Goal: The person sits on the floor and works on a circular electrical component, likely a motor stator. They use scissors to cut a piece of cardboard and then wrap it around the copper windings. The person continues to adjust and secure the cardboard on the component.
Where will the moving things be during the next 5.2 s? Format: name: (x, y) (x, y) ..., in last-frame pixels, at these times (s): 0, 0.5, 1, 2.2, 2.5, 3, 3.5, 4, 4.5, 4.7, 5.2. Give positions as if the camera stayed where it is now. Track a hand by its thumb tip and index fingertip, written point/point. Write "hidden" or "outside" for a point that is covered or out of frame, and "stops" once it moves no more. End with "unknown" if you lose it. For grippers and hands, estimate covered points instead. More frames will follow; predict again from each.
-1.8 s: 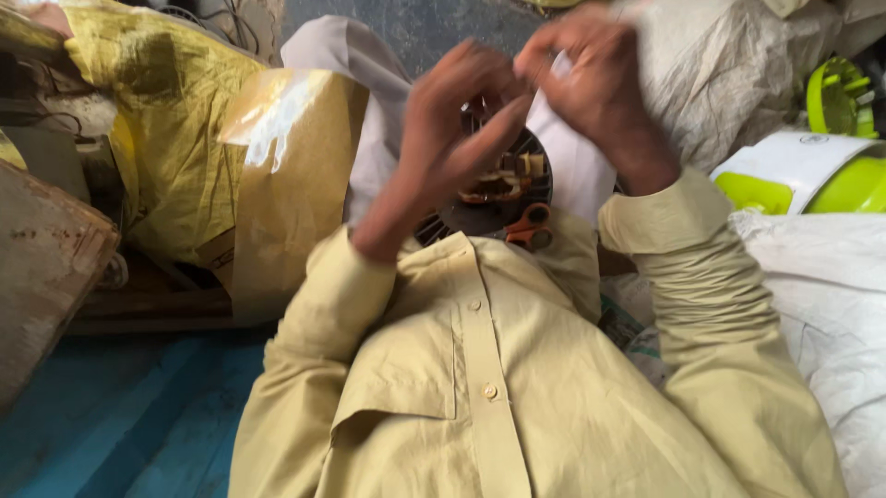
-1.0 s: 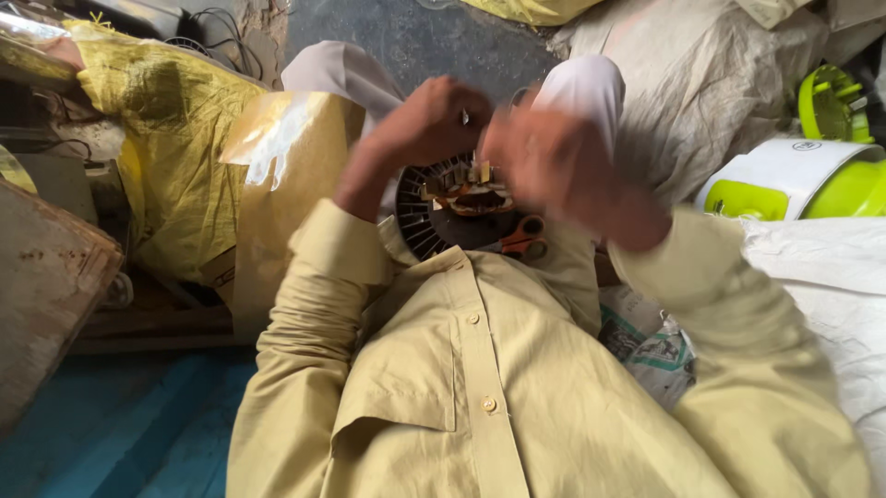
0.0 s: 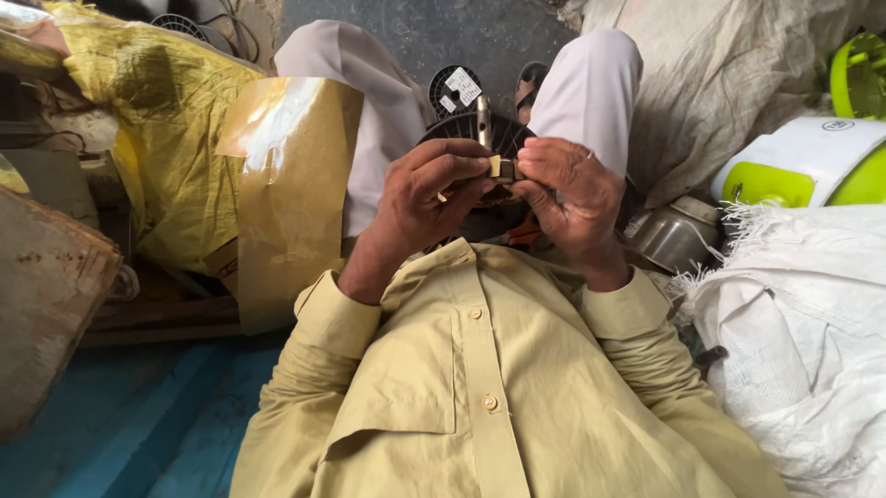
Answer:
thin copper wire: (515, 155) (507, 151) (514, 159) (496, 201) (522, 158) (507, 216) (483, 163) (510, 137) (522, 148) (532, 81) (510, 155)
left hand: (490, 184)/(481, 167) (488, 185)/(487, 172) (484, 189)/(484, 178) (505, 149)/(503, 142) (501, 217)/(502, 212) (489, 150)/(490, 143) (497, 135)/(497, 122) (499, 149)/(499, 131) (492, 206)/(501, 201) (528, 112)/(516, 99) (496, 219)/(499, 210)
right hand: (513, 186)/(525, 167) (516, 176)/(521, 162) (524, 176)/(524, 165) (515, 228)/(520, 232) (527, 141)/(537, 130) (531, 242)/(558, 254) (508, 161)/(513, 173) (529, 109)/(535, 102) (526, 147)/(530, 139) (537, 72)/(551, 72) (527, 149)/(530, 140)

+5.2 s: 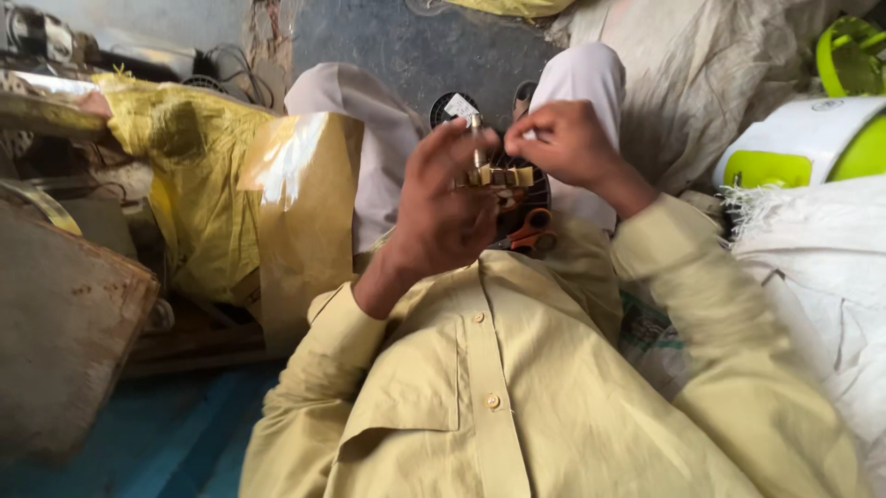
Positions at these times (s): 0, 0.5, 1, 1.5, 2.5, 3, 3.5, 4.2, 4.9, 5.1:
thin copper wire: (504, 156) (517, 213) (499, 145) (533, 191) (518, 86) (511, 152) (544, 98) (495, 99) (507, 92) (494, 188)
left hand: (490, 216)/(491, 206) (481, 191)/(494, 182) (477, 177)/(475, 169) (486, 220)/(495, 209) (512, 118)/(497, 110) (485, 208)/(488, 207) (506, 159)/(498, 140) (508, 133)/(490, 129) (501, 129)/(486, 125) (480, 153)/(489, 142)
right hand: (519, 149)/(521, 140) (530, 233)/(527, 224) (511, 132)/(510, 126) (540, 208)/(536, 193) (510, 93)/(514, 93) (523, 136)/(532, 129) (571, 92)/(595, 91) (492, 128)/(507, 126) (512, 72)/(527, 82) (509, 226)/(519, 230)

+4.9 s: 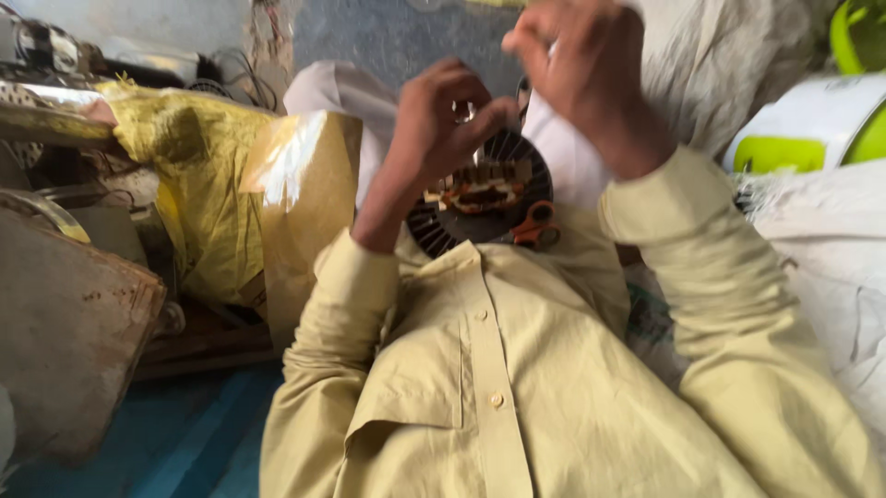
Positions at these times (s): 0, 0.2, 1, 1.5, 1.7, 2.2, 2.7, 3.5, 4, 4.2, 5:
thin copper wire: (507, 80) (496, 180) (492, 211) (479, 160) (513, 220) (476, 168) (527, 147) (513, 143) (499, 205) (513, 143) (506, 139)
left hand: (502, 119)/(487, 116) (481, 145)/(490, 134) (459, 138)/(477, 125) (488, 139)/(486, 131) (487, 195)/(471, 191) (491, 133)/(497, 127) (488, 204)/(494, 192) (482, 203)/(481, 201) (475, 145)/(478, 136) (483, 206)/(483, 201) (463, 152)/(468, 134)
right hand: (511, 60)/(527, 70) (512, 218)/(522, 223) (511, 253)/(522, 245) (509, 148)/(505, 160) (515, 234)/(523, 227) (488, 177)/(493, 184) (537, 142)/(545, 130) (520, 137)/(524, 126) (518, 236)/(532, 233) (522, 142)/(526, 133) (518, 89)/(520, 94)

